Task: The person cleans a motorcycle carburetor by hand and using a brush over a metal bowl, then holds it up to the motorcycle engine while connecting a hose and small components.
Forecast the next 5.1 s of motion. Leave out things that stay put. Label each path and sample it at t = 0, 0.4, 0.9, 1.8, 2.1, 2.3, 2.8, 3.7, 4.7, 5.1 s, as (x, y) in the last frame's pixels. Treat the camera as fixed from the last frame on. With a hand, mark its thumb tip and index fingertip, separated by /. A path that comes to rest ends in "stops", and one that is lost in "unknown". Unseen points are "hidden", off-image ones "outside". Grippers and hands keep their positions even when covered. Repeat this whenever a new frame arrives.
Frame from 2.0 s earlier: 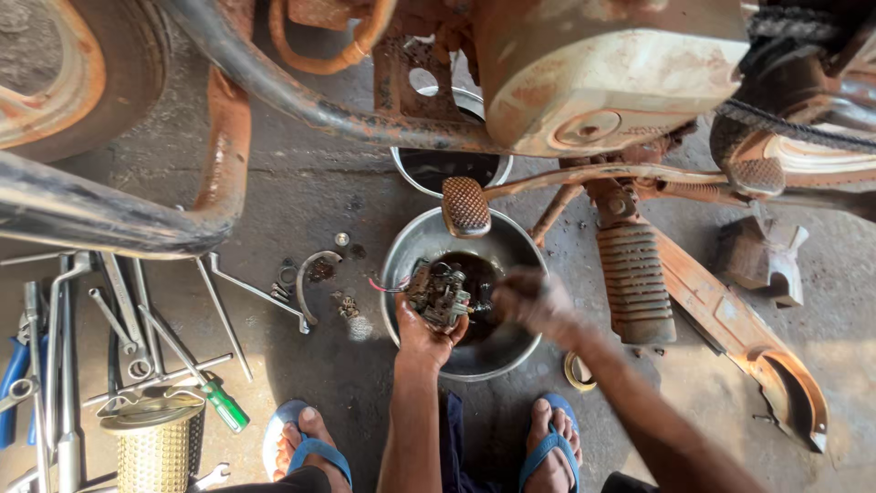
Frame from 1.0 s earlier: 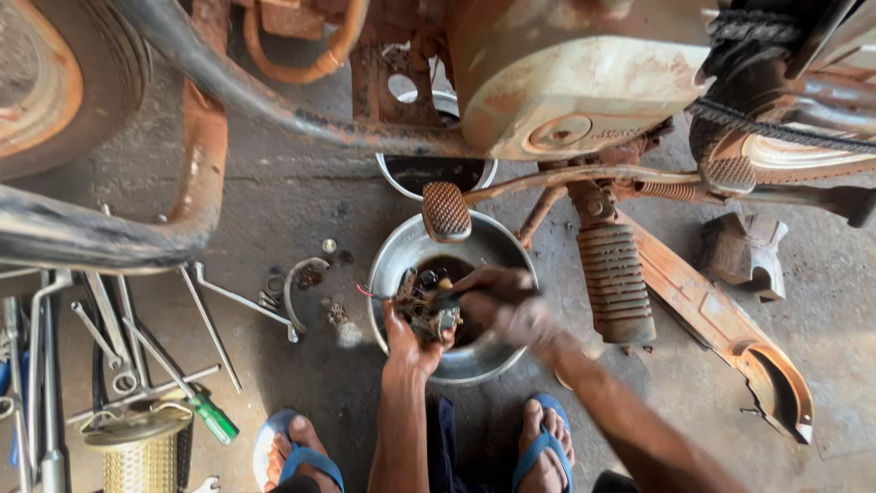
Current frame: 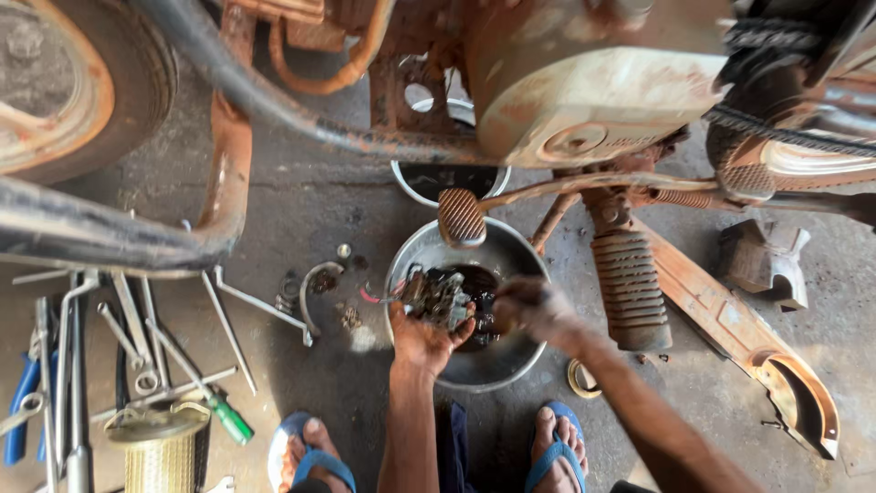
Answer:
brush with dark handle: (517, 294) (529, 278) (489, 315) (494, 300) (494, 287) (488, 274) (527, 274) (487, 272) (532, 278) (535, 272)
left hand: (399, 290)/(442, 281) (396, 296)/(438, 276) (411, 281)/(432, 271) (417, 293)/(423, 281) (422, 288)/(408, 286) (421, 289)/(404, 287) (407, 277)/(421, 270) (421, 275)/(440, 279) (407, 274)/(422, 266) (452, 292)/(437, 261)
right hand: (500, 316)/(501, 306) (526, 280)/(517, 280) (484, 336)/(492, 308) (472, 274)/(471, 281) (478, 269)/(479, 275) (486, 252)/(486, 264) (525, 271)/(525, 283) (474, 300)/(460, 285) (522, 284)/(517, 281) (513, 263)/(509, 266)

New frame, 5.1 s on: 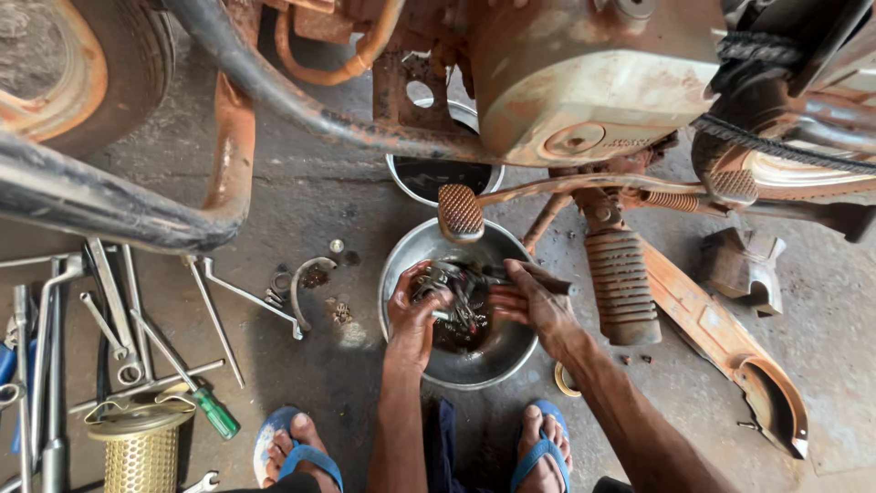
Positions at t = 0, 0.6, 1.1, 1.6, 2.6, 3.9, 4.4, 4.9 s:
metal carburetor: (438, 289) (449, 279) (439, 287) (441, 305) (441, 302) (436, 292) (433, 308) (445, 298)
brush with dark handle: (527, 277) (504, 296) (510, 300) (516, 279) (529, 275) (493, 295) (506, 269) (495, 282)
left hand: (446, 294)/(431, 263) (429, 271)/(435, 263) (424, 276)/(417, 271) (428, 291)/(408, 291) (422, 284)/(419, 278) (419, 282)/(413, 278) (409, 292)/(429, 282) (420, 279)/(436, 275)
right hand: (506, 268)/(501, 270) (477, 281)/(481, 276) (505, 318)/(502, 298) (502, 289)/(498, 278) (514, 281)/(514, 276) (485, 302)/(479, 293) (523, 274)/(515, 275) (473, 274)/(464, 262)

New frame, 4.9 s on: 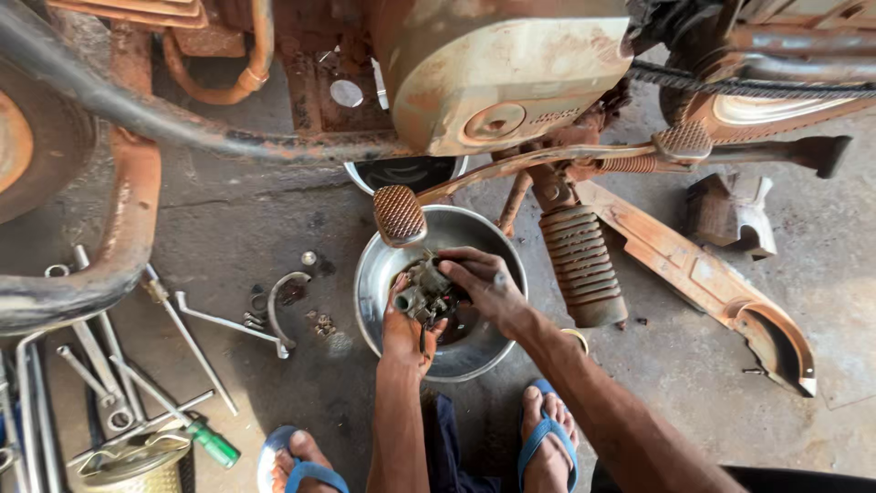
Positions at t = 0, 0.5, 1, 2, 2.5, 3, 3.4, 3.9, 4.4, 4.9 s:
metal carburetor: (426, 293) (416, 291) (406, 302) (416, 290) (419, 294) (416, 300) (418, 297) (415, 308) stops
brush with dark handle: (472, 270) (479, 260) (485, 261) (498, 275) (469, 289) (469, 306) (500, 277) (488, 268) (497, 262) (457, 287)
left hand: (399, 277)/(416, 271) (376, 289)/(393, 274) (370, 297)/(418, 282) (385, 283)/(394, 284) (395, 286)/(380, 290) (385, 291)/(398, 281) (389, 289)/(400, 283) (380, 303)/(402, 289) (383, 316)/(410, 294) (386, 312)/(414, 291)
right hand: (448, 265)/(440, 254) (473, 247)/(464, 262) (482, 268)/(473, 271) (482, 290)/(477, 282) (462, 304)/(456, 292) (471, 327)/(466, 305) (484, 290)/(475, 280) (480, 276)/(471, 270) (481, 274)/(473, 268) (440, 307)/(435, 295)

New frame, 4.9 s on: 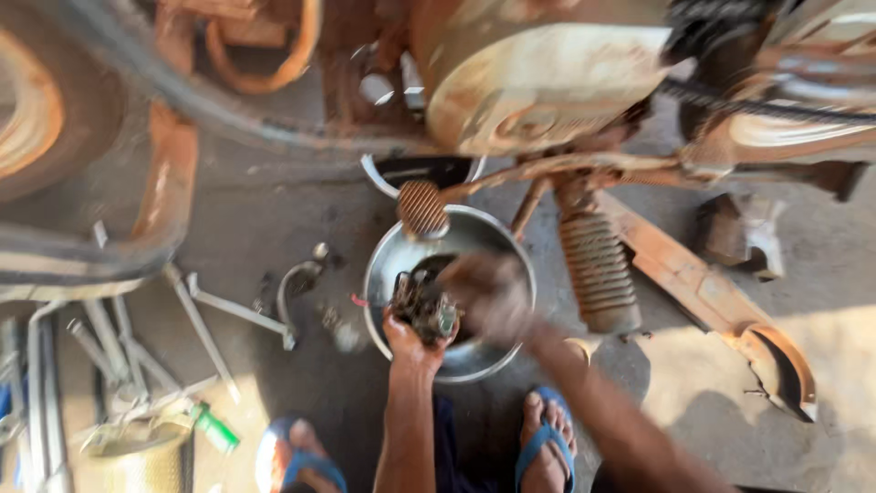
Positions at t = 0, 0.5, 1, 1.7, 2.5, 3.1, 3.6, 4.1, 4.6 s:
metal carburetor: (424, 307) (420, 309) (416, 317) hidden hidden (479, 238) (448, 305) (445, 304) (435, 307)
brush with dark handle: (468, 283) (488, 310) (523, 283) hidden hidden (533, 266) (489, 268) (479, 277) (490, 307)
left hand: (394, 304)/(423, 285) (389, 292)/(419, 281) (376, 297)/(416, 282) (398, 254)/(422, 249) (438, 187)/(463, 189) (444, 210)/(467, 210) (420, 283)/(422, 289) (413, 287)/(418, 296) (405, 279)/(427, 286)
right hand: (450, 302)/(446, 290) (483, 313)/(484, 297) (510, 292)/(502, 288) (545, 252)/(540, 254) (622, 158)/(621, 163) (534, 263)/(541, 251) (481, 280)/(474, 273) (479, 273)/(475, 274) (490, 318)/(491, 295)

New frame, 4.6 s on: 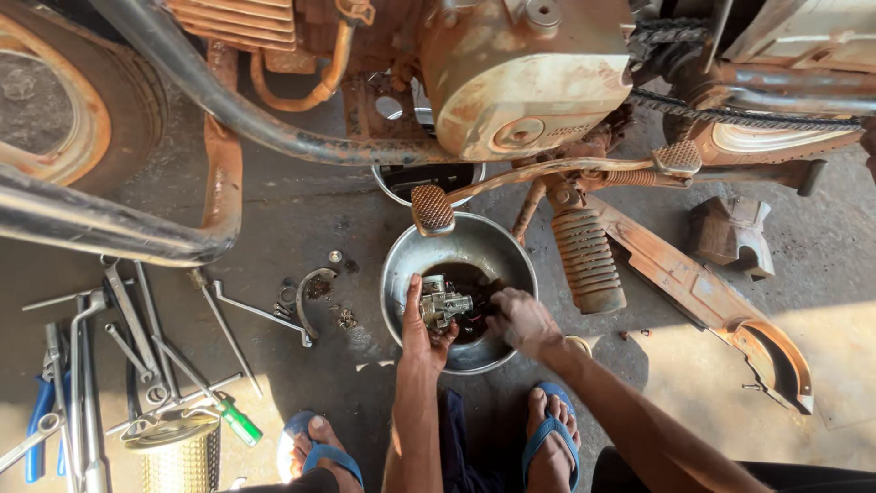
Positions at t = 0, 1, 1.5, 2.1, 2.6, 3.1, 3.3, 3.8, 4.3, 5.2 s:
metal carburetor: (441, 304) (431, 297) (433, 289) (428, 286) (433, 297) (423, 281) (413, 297) (423, 336) (437, 388) (496, 258)
brush with dark handle: (493, 304) (497, 285) (481, 316) (524, 311) (495, 288) (524, 306) (507, 332) hidden hidden (505, 296)
left hand: (411, 278)/(433, 285) (392, 282)/(426, 285) (403, 272)/(424, 277) (388, 277)/(415, 273) (396, 292)/(424, 290) (380, 283)/(415, 281) (382, 284)/(403, 284) (426, 374)/(410, 373) (466, 374)/(416, 344) (473, 213)/(493, 207)
right hand: (493, 315)/(494, 293) (525, 269)/(516, 283) (472, 319)/(480, 303) (502, 317)/(503, 310) (501, 284)/(491, 279) (511, 312)/(510, 306) (502, 327)/(510, 337) (480, 369)/(502, 352) (485, 376)/(493, 341) (546, 304)/(550, 246)

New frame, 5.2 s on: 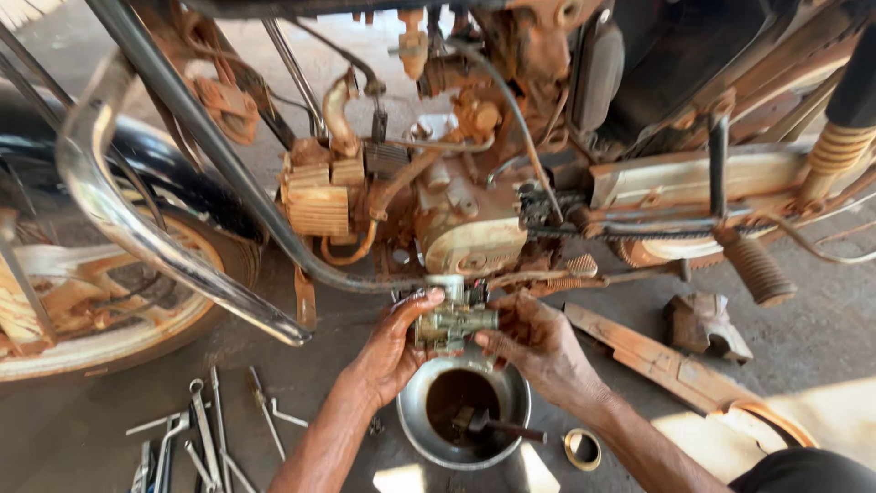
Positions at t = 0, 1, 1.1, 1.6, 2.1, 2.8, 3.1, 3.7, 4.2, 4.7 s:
metal carburetor: (453, 320) (400, 271) (402, 267) (437, 316) (454, 324) (472, 300) (478, 300) (464, 285) (472, 295) (467, 283)
left hand: (435, 297)/(449, 296) (394, 249)/(383, 246) (404, 248)/(388, 248) (445, 300)/(434, 291) (457, 307)/(448, 306) (483, 280)/(467, 264) (487, 281)/(481, 271) (471, 265)/(464, 262) (476, 287)/(462, 269) (476, 277)/(465, 256)
right hand: (482, 341)/(484, 314) (457, 406)/(456, 400) (462, 400)/(462, 399) (454, 426)/(457, 440) (491, 421)/(487, 387) (452, 410)/(458, 395) (464, 382)/(462, 377) (480, 361)/(475, 354) (502, 374)/(494, 368) (504, 350)/(503, 340)

